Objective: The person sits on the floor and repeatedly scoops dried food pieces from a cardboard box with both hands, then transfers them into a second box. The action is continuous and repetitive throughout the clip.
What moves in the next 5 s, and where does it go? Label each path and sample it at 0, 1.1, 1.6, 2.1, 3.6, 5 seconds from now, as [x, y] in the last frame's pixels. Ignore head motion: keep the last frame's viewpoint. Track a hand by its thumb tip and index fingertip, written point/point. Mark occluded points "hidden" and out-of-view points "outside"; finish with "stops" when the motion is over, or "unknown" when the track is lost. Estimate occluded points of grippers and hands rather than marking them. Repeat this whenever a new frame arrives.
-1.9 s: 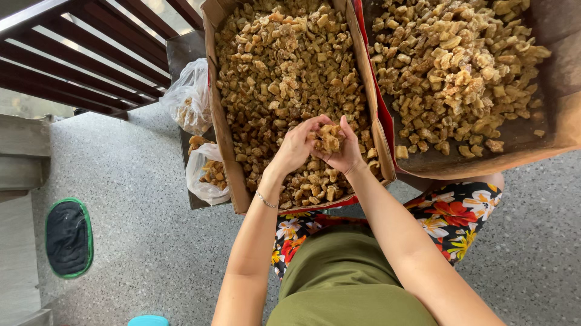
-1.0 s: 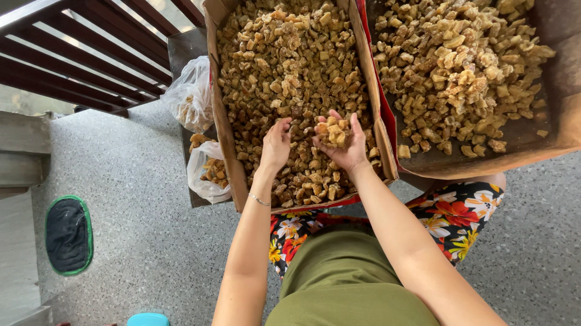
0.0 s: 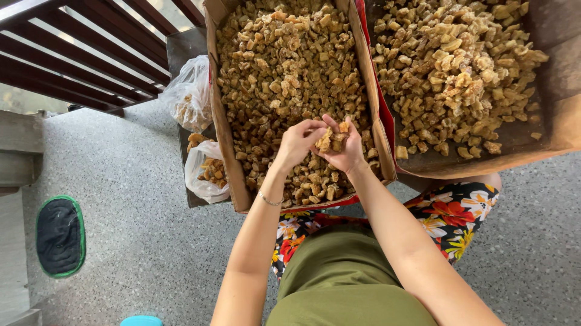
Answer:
handful of golden dried food pieces: [331, 139] [333, 136] [333, 139] [347, 126] hidden hidden
left hand: [321, 131]/[322, 127] [330, 139]/[324, 130] [318, 137]/[327, 130] [295, 170]/[273, 147] [304, 173]/[301, 157] [270, 146]/[271, 127]
right hand: [349, 117]/[324, 115] [347, 114]/[324, 113] [346, 116]/[322, 115] [366, 104]/[351, 110] [320, 135]/[310, 135] [329, 129]/[312, 127]

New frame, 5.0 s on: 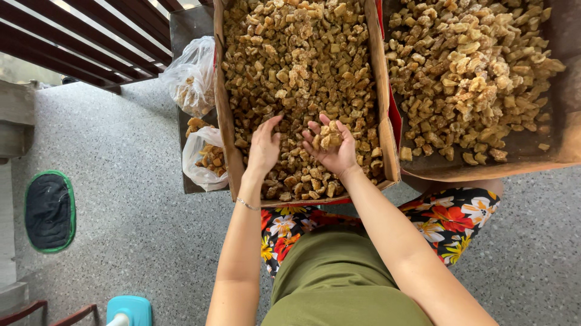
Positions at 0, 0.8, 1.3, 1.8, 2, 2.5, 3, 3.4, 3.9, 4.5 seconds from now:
handful of golden dried food pieces: [328, 137] [322, 139] [322, 140] [326, 140] [326, 140] [326, 143] [322, 142] [324, 141] [321, 145] [468, 60]
left hand: [277, 133]/[280, 114] [301, 147]/[296, 137] [304, 130]/[308, 118] [258, 126]/[258, 116] [288, 143]/[279, 126] [294, 160]/[294, 147] [292, 145]/[292, 132] [313, 142]/[315, 125] [265, 142]/[266, 126] [282, 167]/[270, 148]
right hand: [339, 121]/[322, 117] [342, 120]/[317, 118] [340, 120]/[318, 120] [338, 121]/[325, 119] [341, 121]/[324, 120] [343, 121]/[324, 118] [345, 119]/[317, 116] [339, 120]/[313, 119] [331, 125]/[318, 127] [478, 30]/[474, 40]

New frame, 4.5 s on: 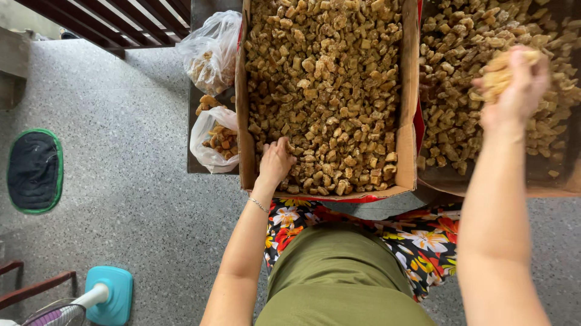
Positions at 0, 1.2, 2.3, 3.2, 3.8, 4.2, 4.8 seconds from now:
handful of golden dried food pieces: hidden [312, 140] [308, 145] [303, 150] [318, 146] [314, 147] [326, 149]
left hand: [295, 160]/[285, 140] [308, 143]/[304, 131] [312, 144]/[305, 135] [294, 136]/[298, 144] [315, 151]/[313, 130] [310, 142]/[314, 139] [286, 133]/[291, 134]
right hand: [520, 45]/[514, 55] [313, 145]/[312, 134] [312, 149]/[309, 147] [309, 156]/[307, 147] [337, 130]/[321, 137] [323, 142]/[319, 140] [322, 144]/[320, 143]

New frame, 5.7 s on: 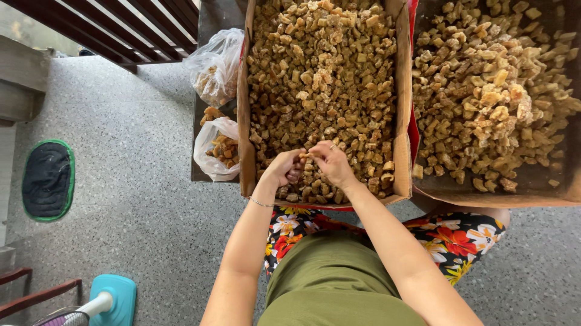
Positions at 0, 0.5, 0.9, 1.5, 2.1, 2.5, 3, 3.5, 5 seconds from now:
handful of golden dried food pieces: [310, 158] [325, 160] [319, 165] [332, 154] [322, 152] [327, 153] [347, 148] [358, 142] [333, 153]
left hand: [303, 146]/[303, 161] [312, 154]/[314, 144] [305, 147]/[303, 156] [301, 134]/[301, 134] [302, 136]/[309, 127] [317, 138]/[329, 140] [332, 172]/[316, 135] [321, 186]/[318, 169] [327, 129]/[339, 139]
right hand: [312, 157]/[311, 152] [325, 145]/[323, 156] [313, 154]/[313, 159] [332, 140]/[327, 142] [326, 140]/[316, 138] [339, 130]/[317, 138] [358, 126]/[345, 127] [377, 121]/[359, 119] [349, 126]/[322, 127]

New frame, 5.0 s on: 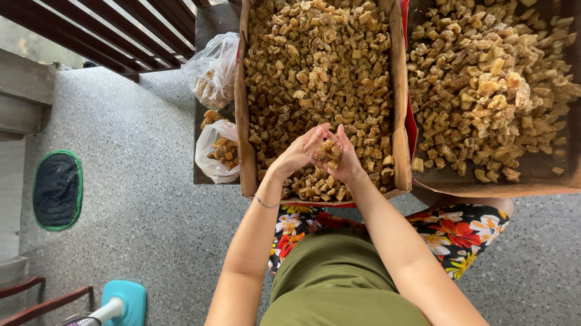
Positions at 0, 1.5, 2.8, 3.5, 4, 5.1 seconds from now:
left hand: [320, 130]/[333, 139] [282, 164]/[280, 156] [309, 195]/[280, 168] [314, 158]/[316, 142] [295, 143]/[294, 132] [299, 134]/[302, 125]
right hand: [343, 126]/[316, 128] [511, 34]/[524, 33] [317, 145]/[314, 142] [333, 131]/[311, 134] [339, 126]/[309, 131] [330, 127]/[305, 131]

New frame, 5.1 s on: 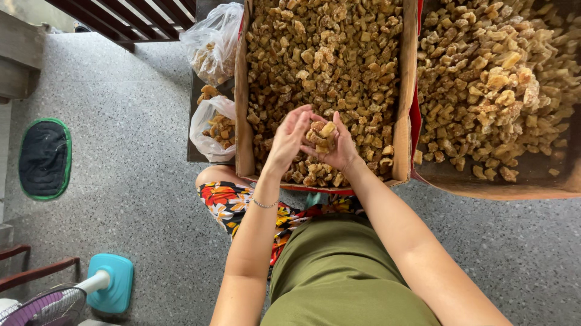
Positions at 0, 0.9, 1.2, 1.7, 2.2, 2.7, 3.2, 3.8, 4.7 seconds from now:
handful of golden dried food pieces: [321, 136] [329, 133] [323, 134] [326, 130] [323, 132] [325, 134] [323, 134] [329, 132] [403, 98]
left hand: [307, 116]/[309, 108] [296, 153]/[290, 137] [311, 142]/[316, 115] [301, 139]/[302, 113] [300, 137]/[295, 112] [319, 134]/[312, 110] [308, 127]/[300, 107] [309, 133]/[305, 114] [299, 155]/[299, 141]
right hand: [338, 112]/[312, 115] [350, 114]/[327, 110] [351, 112]/[320, 108] [349, 110]/[324, 107] [342, 113]/[323, 108] [345, 111]/[318, 112] [345, 111]/[319, 112] [342, 115]/[322, 114] [436, 78]/[408, 82]

